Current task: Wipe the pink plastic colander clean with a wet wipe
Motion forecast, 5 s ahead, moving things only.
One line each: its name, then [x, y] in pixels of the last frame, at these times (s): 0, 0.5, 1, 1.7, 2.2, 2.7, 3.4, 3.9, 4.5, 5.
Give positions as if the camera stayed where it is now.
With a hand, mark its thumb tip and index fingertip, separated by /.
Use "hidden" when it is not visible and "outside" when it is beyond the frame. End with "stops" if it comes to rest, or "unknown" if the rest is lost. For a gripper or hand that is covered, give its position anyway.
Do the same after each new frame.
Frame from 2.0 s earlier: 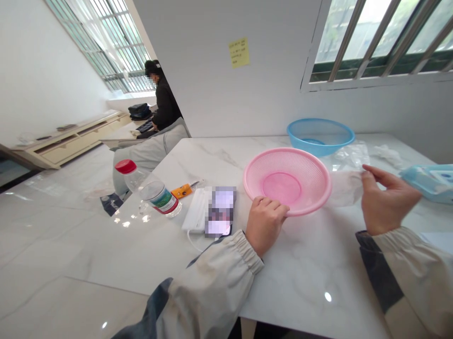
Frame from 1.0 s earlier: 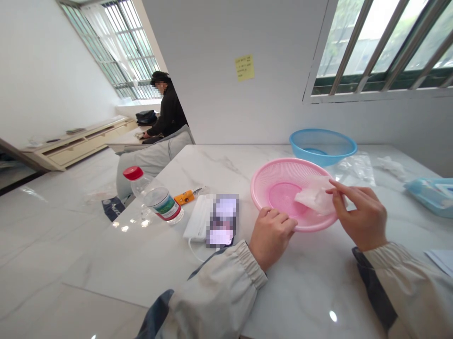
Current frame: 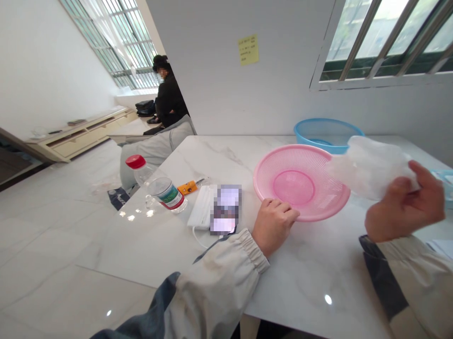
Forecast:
pink plastic colander: [300, 183] [295, 182] [284, 180] [303, 171] [317, 163] [330, 167] [332, 168] [343, 164] [333, 152] [343, 157]
white wet wipe: [332, 180] [340, 177] [311, 174] [325, 195] [321, 195] [313, 192] [309, 195] [318, 186] [314, 192] [321, 186]
left hand: [296, 218]/[295, 219] [296, 217]/[295, 217] [292, 213]/[293, 215] [289, 209]/[303, 204] [298, 206]/[298, 199] [284, 199]/[283, 190] [276, 190]/[276, 187] [272, 185]/[273, 186] [286, 190]/[284, 194] [278, 185]/[272, 191]

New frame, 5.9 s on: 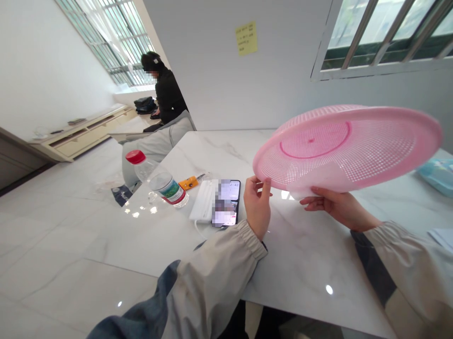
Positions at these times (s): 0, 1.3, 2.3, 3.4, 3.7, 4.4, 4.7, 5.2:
pink plastic colander: [341, 148] [348, 169] [345, 150] [343, 149] [343, 149] [341, 148] [340, 147] [342, 143]
left hand: [270, 176]/[265, 180] [281, 180]/[282, 188] [284, 182]/[283, 189] [283, 182]/[283, 189] [282, 182]/[283, 189] [283, 183]/[283, 189] [284, 183]/[283, 189] [290, 187]/[288, 191]

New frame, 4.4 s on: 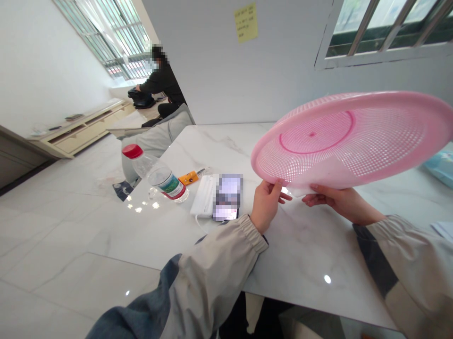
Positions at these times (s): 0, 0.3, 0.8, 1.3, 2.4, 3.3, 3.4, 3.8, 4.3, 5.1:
pink plastic colander: [345, 139] [345, 138] [347, 134] [352, 135] [357, 150] [347, 141] [348, 141] [350, 137] [350, 137] [347, 134]
white wet wipe: [319, 173] [319, 173] [319, 176] [320, 180] [312, 196] [319, 174] stops
left hand: [284, 176]/[284, 183] [285, 176]/[284, 183] [291, 180]/[289, 185] [313, 196]/[308, 197] [305, 191]/[302, 184] [281, 176]/[287, 193] [283, 177]/[289, 192] [291, 181]/[295, 200] stops
right hand: [310, 184]/[306, 192] [310, 184]/[305, 192] [308, 187]/[301, 192] [310, 192]/[304, 204] [307, 191]/[295, 194] [311, 182]/[302, 173] [311, 184]/[303, 173] [309, 186]/[301, 180] [310, 186]/[303, 186] [309, 186]/[303, 184]

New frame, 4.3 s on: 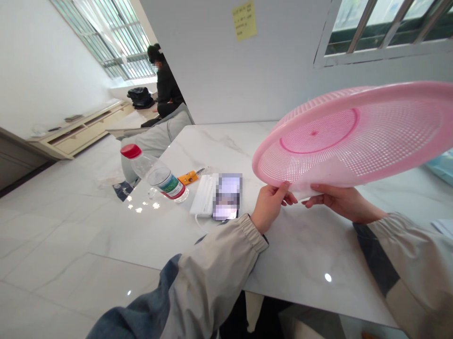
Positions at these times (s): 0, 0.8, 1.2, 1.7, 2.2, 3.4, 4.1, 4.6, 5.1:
pink plastic colander: [350, 135] [347, 132] [348, 137] [351, 134] [350, 134] [352, 138] [330, 127] [327, 128] [336, 134]
left hand: [291, 180]/[294, 199] [291, 179]/[294, 199] [292, 179]/[294, 199] [296, 181]/[297, 201] [297, 181]/[297, 201] [296, 181]/[295, 197] [297, 183]/[297, 203] [298, 183]/[297, 203] [298, 188]/[297, 203]
right hand: [310, 184]/[303, 185] [309, 185]/[303, 183] [309, 184]/[303, 180] [309, 186]/[301, 181] [309, 186]/[301, 181] [309, 184]/[304, 175] [309, 184]/[304, 182] [310, 184]/[305, 183] [310, 185]/[302, 185]

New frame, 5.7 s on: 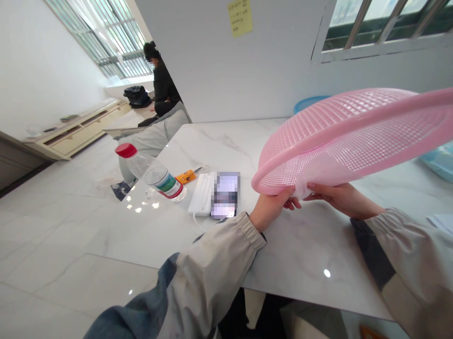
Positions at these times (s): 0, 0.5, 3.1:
pink plastic colander: [347, 139] [349, 137] [329, 128]

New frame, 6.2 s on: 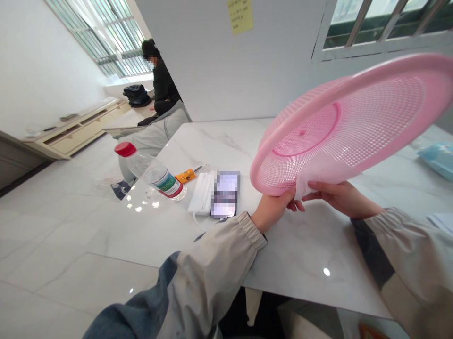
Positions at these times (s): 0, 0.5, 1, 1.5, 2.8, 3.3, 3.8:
pink plastic colander: [343, 125] [343, 123] [348, 128] [355, 139] [329, 123] [321, 124] [320, 124]
left hand: [298, 186]/[301, 201] [297, 181]/[295, 197] [293, 177]/[290, 198] [290, 180]/[289, 201] [297, 179]/[294, 203] [303, 188]/[295, 203] [307, 194]/[297, 203]
right hand: [309, 181]/[301, 185] [309, 177]/[306, 178] [310, 173]/[309, 171] [312, 173]/[310, 162] [311, 177]/[307, 169] [311, 178]/[304, 174] [311, 178]/[305, 175]

